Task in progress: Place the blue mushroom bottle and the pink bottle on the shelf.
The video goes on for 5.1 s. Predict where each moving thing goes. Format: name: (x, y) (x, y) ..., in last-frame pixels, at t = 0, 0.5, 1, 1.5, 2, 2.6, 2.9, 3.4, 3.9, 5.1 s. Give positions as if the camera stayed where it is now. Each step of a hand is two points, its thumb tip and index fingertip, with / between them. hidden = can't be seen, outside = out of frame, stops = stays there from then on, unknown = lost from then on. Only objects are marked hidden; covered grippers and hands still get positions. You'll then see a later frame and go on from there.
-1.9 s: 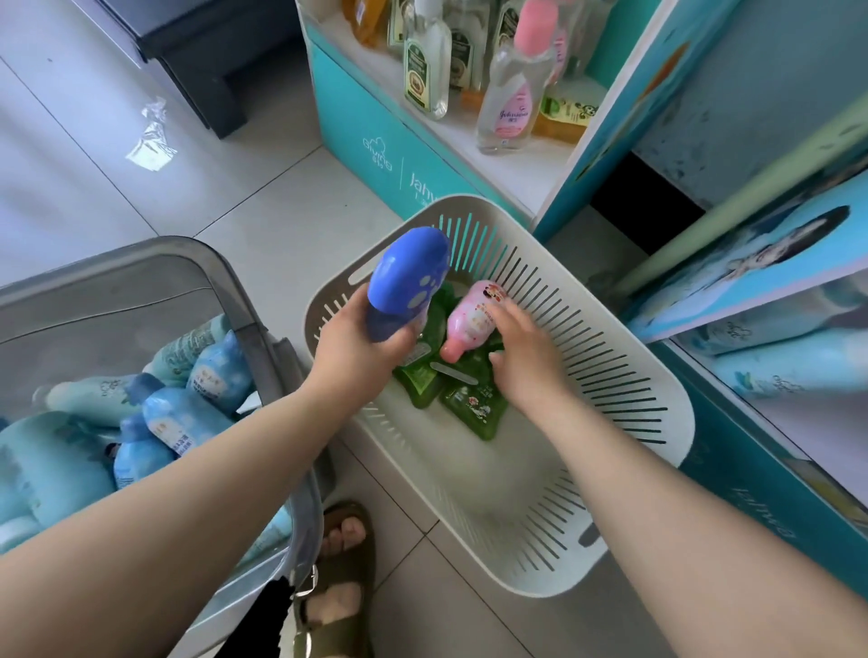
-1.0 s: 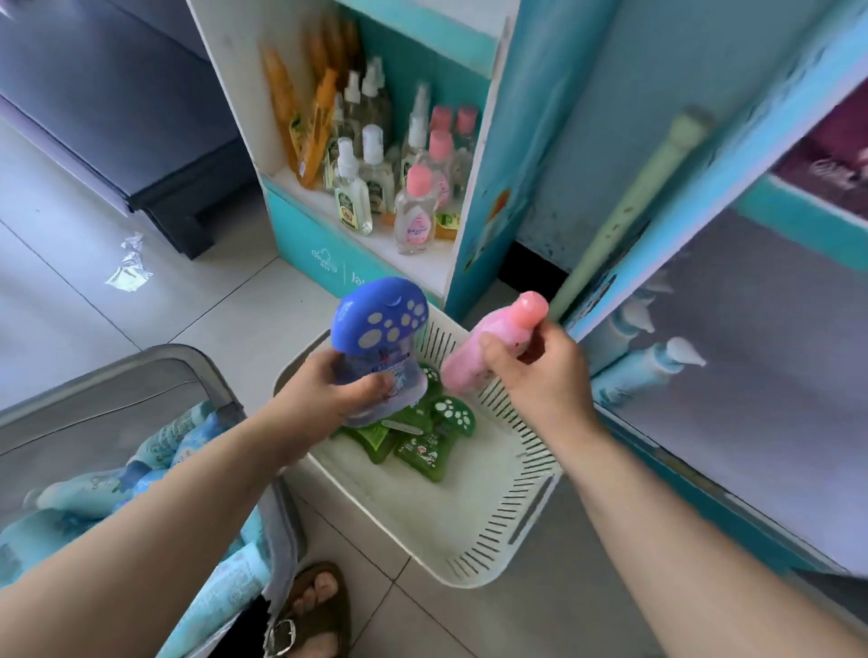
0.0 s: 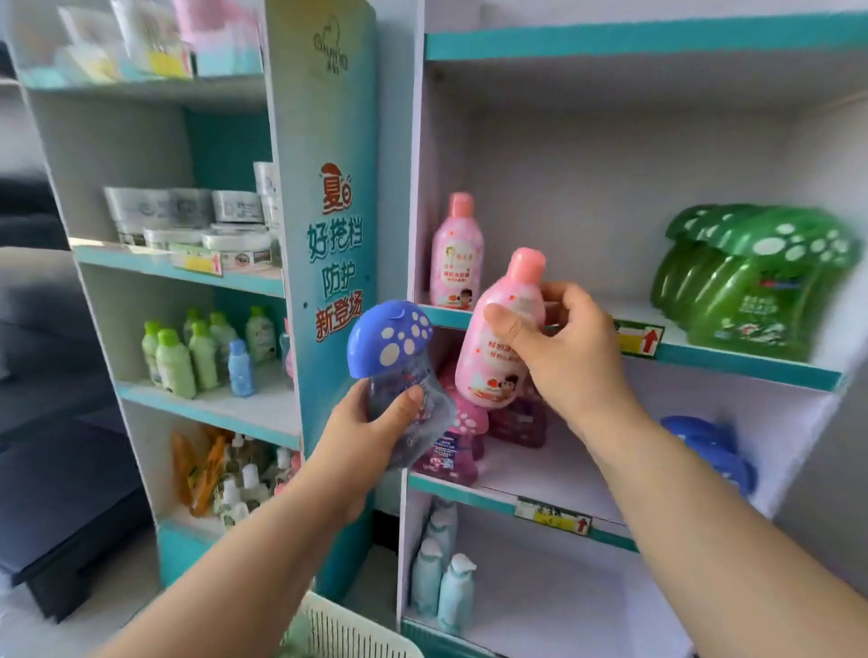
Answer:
blue mushroom bottle: (400, 383) (378, 314) (354, 328) (371, 329) (375, 330) (371, 289) (370, 275) (368, 273) (372, 276) (382, 282)
pink bottle: (500, 330) (486, 216) (458, 226) (452, 237) (446, 244) stops
pink bottle: (457, 254) (457, 254) hidden hidden hidden hidden hidden hidden hidden (485, 221)
left hand: (418, 390)/(414, 377) (398, 322)/(391, 313) (376, 337)/(370, 329) (392, 338)/(384, 325) (397, 341)/(390, 326) (391, 297)/(388, 288) (389, 283)/(387, 274) (384, 280)/(386, 273) (389, 286)/(392, 280) (396, 291)/(400, 279)
right hand: (486, 310)/(520, 295) (466, 192)/(509, 193) (442, 203)/(484, 199) (432, 202)/(476, 213) (426, 248)/(467, 224) (487, 208)/(482, 217) (461, 214)/(463, 217) (480, 194)/(477, 223) (479, 271)/(483, 277) (483, 267)/(485, 257)

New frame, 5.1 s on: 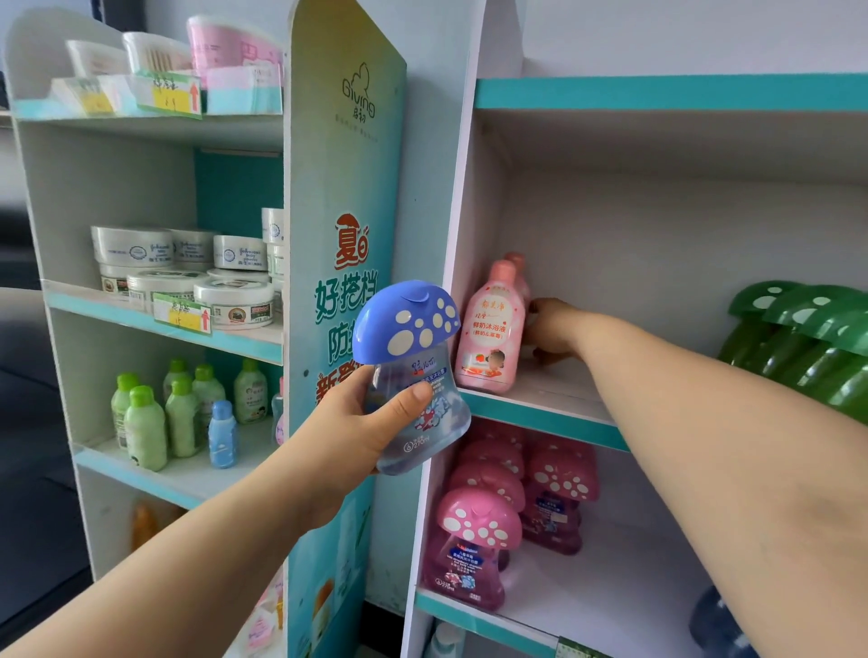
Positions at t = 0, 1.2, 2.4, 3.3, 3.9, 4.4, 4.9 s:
blue mushroom bottle: (412, 376) (413, 370) (637, 633) (701, 526) (731, 517) stops
pink bottle: (518, 288) hidden (502, 320) (502, 320) (502, 320) hidden hidden
left hand: (427, 383)/(432, 365) (429, 379)/(431, 363) outside/(645, 638) (703, 561)/(694, 541) (666, 541)/(669, 519) outside outside
right hand: (515, 340)/(516, 327) (469, 363)/(503, 298) outside outside/(812, 651) outside/(794, 648) outside outside

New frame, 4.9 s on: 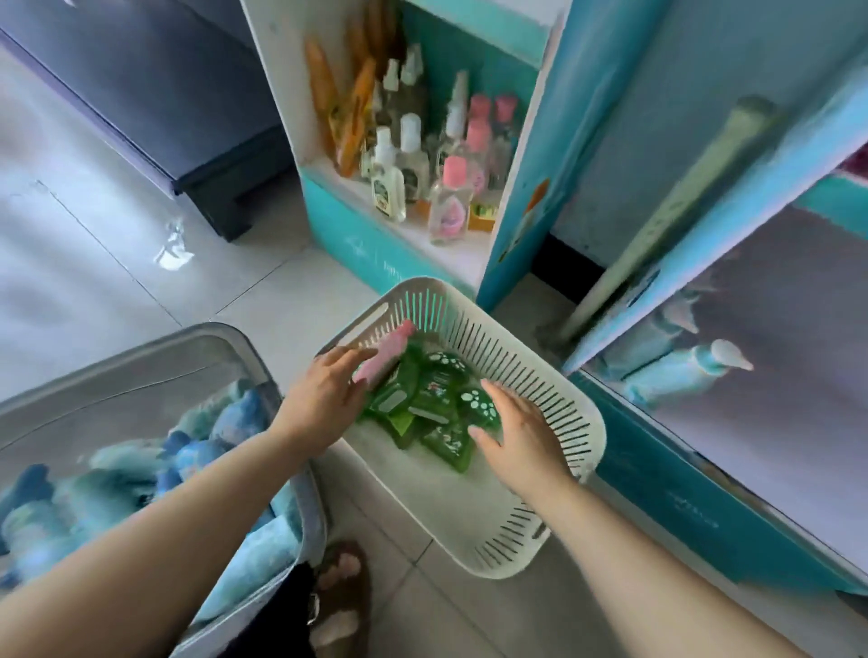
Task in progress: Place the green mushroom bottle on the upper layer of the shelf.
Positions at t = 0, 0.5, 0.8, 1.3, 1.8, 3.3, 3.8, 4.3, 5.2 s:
green mushroom bottle: (399, 383) (393, 375) (427, 369) (368, 365) (352, 356) hidden hidden hidden hidden
green mushroom bottle: (438, 388) (438, 388) (435, 387) (431, 386) (431, 392) outside hidden hidden hidden
left hand: (364, 385)/(371, 359) (361, 363)/(374, 345) (367, 364)/(370, 338) (397, 365)/(380, 349) (374, 358)/(371, 345) outside unknown
right hand: (470, 422)/(482, 373) (387, 377)/(407, 365) (439, 385)/(457, 367) (431, 388)/(447, 372) (413, 388)/(449, 392) outside unknown

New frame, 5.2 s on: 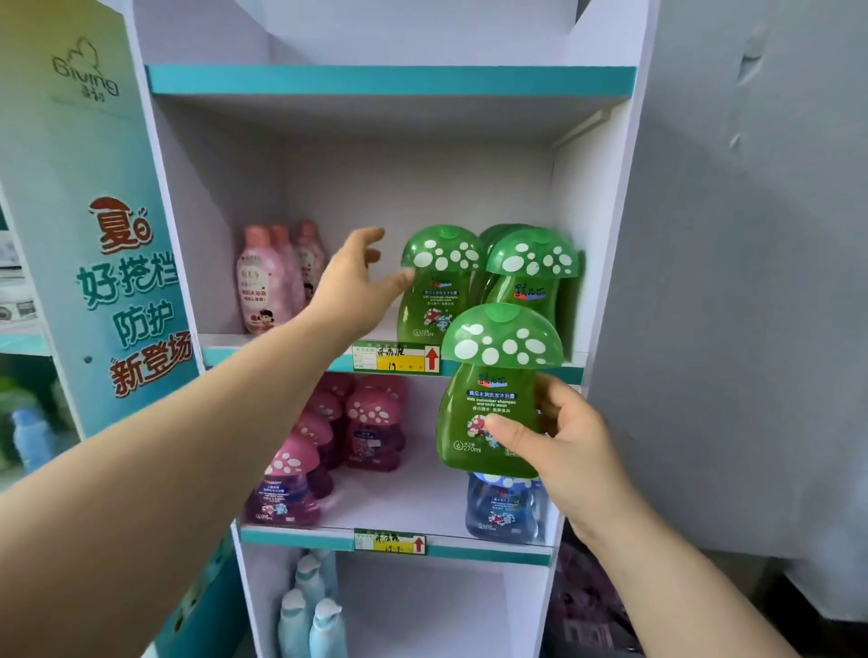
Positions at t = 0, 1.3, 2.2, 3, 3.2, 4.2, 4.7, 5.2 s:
green mushroom bottle: (441, 285) (441, 285) (441, 285) (414, 307) (409, 311) hidden hidden hidden
green mushroom bottle: (495, 389) (379, 287) (364, 233) (431, 266) (457, 277) (432, 284) (441, 279) (444, 274)
left hand: (415, 269)/(382, 230) (376, 304)/(367, 281) (368, 239)/(351, 228) (390, 237)/(408, 262) (415, 281)/(399, 303) (432, 328)/(418, 288) (449, 311)/(426, 272) (446, 298)/(417, 277)
right hand: (483, 424)/(499, 383) (489, 311)/(494, 210) (484, 332)/(498, 318) (420, 295)/(438, 272) (444, 311)/(464, 282) (430, 323)/(454, 304) (476, 325)/(480, 326) (461, 335)/(469, 336)

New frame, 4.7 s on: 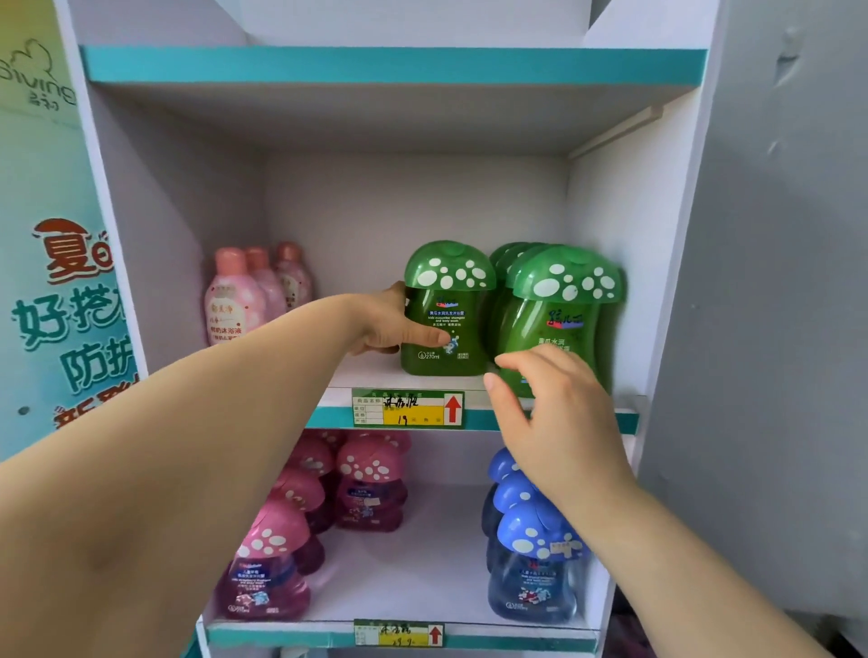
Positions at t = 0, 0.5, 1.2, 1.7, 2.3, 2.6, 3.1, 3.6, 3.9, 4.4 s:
green mushroom bottle: (448, 308) (448, 300) (457, 289) stops
left hand: (459, 347)/(430, 299) (453, 330)/(419, 305) outside outside outside outside outside outside outside outside
right hand: (495, 368)/(497, 366) (476, 382)/(485, 379) outside/(195, 625) outside outside outside outside outside outside outside

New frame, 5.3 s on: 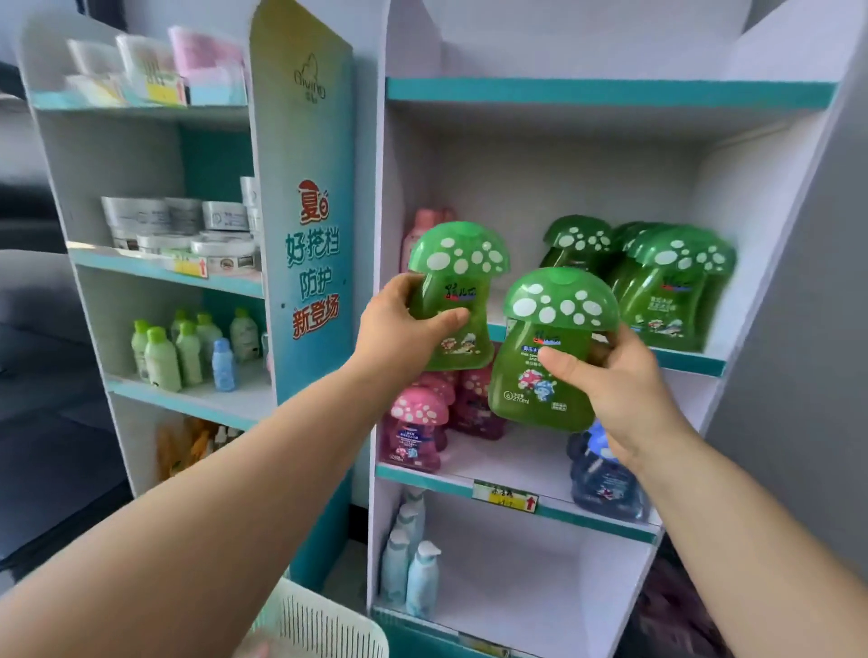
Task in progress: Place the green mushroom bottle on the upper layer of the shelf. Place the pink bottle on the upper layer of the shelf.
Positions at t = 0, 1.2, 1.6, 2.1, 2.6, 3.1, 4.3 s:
green mushroom bottle: (454, 296) (557, 272) hidden hidden hidden hidden hidden
green mushroom bottle: (552, 349) (637, 255) (586, 261) (579, 271) (549, 286) hidden hidden
left hand: (469, 313)/(436, 286) (550, 244)/(527, 237) (559, 283)/(551, 255) (563, 288)/(547, 258) (351, 435)/(360, 391) (98, 644)/(109, 594) outside/(154, 656)
right hand: (538, 356)/(560, 316) (618, 264)/(651, 233) (577, 269)/(595, 250) (605, 309)/(618, 272) (429, 435)/(430, 384) (239, 623)/(234, 573) outside

